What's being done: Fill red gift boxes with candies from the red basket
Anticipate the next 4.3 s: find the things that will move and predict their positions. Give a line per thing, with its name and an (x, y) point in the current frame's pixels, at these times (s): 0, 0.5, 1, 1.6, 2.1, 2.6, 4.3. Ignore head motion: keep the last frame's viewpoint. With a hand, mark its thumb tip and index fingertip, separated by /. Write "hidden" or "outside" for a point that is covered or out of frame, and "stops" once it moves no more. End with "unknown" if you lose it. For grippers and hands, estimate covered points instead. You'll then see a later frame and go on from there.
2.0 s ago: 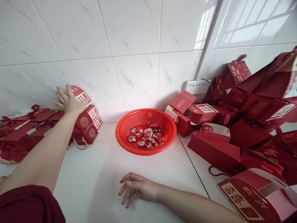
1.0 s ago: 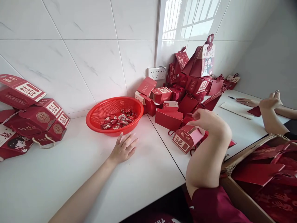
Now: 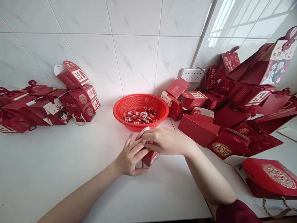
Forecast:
red gift box with red cord handle: (149, 152) (143, 156) (141, 152) (144, 154) (140, 150) (138, 147) (148, 146)
left hand: (150, 168)/(151, 148) (151, 168)/(150, 162) (146, 171)/(150, 163) (141, 160)/(141, 154) (127, 149)/(129, 152) (125, 142)/(133, 141) (139, 154)/(141, 138)
right hand: (148, 144)/(150, 149) (140, 159)/(135, 155) (140, 152)/(141, 157) (146, 144)/(144, 149) (151, 145)/(164, 143) (147, 144)/(158, 149) (145, 117)/(146, 115)

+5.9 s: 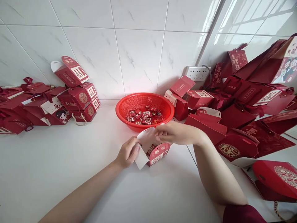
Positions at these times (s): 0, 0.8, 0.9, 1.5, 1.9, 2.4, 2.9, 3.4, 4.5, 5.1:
red and white candy packet: hidden hidden hidden hidden hidden (143, 121) (154, 120) (153, 145) (144, 146) (144, 146)

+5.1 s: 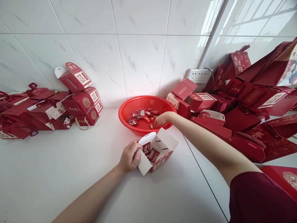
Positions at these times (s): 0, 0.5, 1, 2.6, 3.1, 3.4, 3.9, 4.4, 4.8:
red gift box with red cord handle: (156, 153) (157, 153) (156, 153) (162, 156) (162, 154) (162, 160) (161, 164) (157, 162) (156, 160)
left hand: (139, 151)/(142, 150) (140, 152)/(142, 150) (139, 151)/(142, 150) (142, 150)/(146, 137) (137, 153)/(145, 140) (139, 170)/(147, 149) (135, 176)/(149, 148) (135, 152)/(147, 138) (147, 151)/(145, 135)
right hand: (156, 130)/(156, 130) (148, 122)/(149, 120) unknown

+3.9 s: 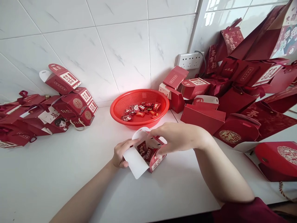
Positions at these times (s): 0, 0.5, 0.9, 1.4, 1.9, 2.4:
red gift box with red cord handle: (149, 154) (146, 153) (146, 151) (148, 153) (149, 154) (131, 151)
left hand: (125, 169)/(139, 141) (123, 145)/(137, 131) (137, 144)/(136, 129) (137, 145)/(143, 138) (145, 165)/(147, 148) (130, 152)/(134, 139)
right hand: (158, 153)/(157, 148) (158, 153)/(155, 153) (158, 162)/(163, 162) (158, 145)/(157, 143) (156, 145)/(154, 145) (136, 148)/(133, 142)

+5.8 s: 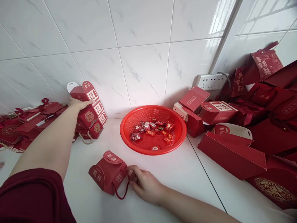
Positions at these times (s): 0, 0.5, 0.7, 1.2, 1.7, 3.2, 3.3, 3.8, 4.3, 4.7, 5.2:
red gift box with raised rounded flaps: (84, 94) (85, 94) (85, 95) (81, 99) stops
red gift box with red cord handle: (109, 173) (109, 173) (109, 173) (108, 176) (109, 185) (113, 188) (109, 186) (63, 100) (75, 107) (77, 106) (75, 106)
right hand: (134, 185)/(126, 171) (134, 185)/(126, 172) (134, 184)/(127, 171) (134, 185)/(127, 172) (136, 191)/(128, 176) (137, 182)/(132, 166) (137, 183)/(132, 166) (137, 183)/(131, 167) stops

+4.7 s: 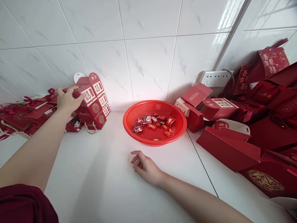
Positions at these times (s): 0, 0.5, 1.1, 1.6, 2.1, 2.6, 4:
red gift box with red cord handle: (84, 96) (81, 95) (83, 104) stops
red gift box with gold emblem and gold rope handle: hidden hidden hidden hidden outside outside (160, 177)
left hand: (88, 97)/(75, 89) (85, 95)/(68, 86) (138, 140)/(138, 126) (158, 171)/(166, 162) (159, 172)/(166, 161) (159, 173)/(165, 162) (141, 169)/(140, 167)
right hand: (136, 167)/(132, 155) (137, 168)/(132, 156) (145, 162)/(139, 158) outside outside outside (176, 163)/(178, 167)

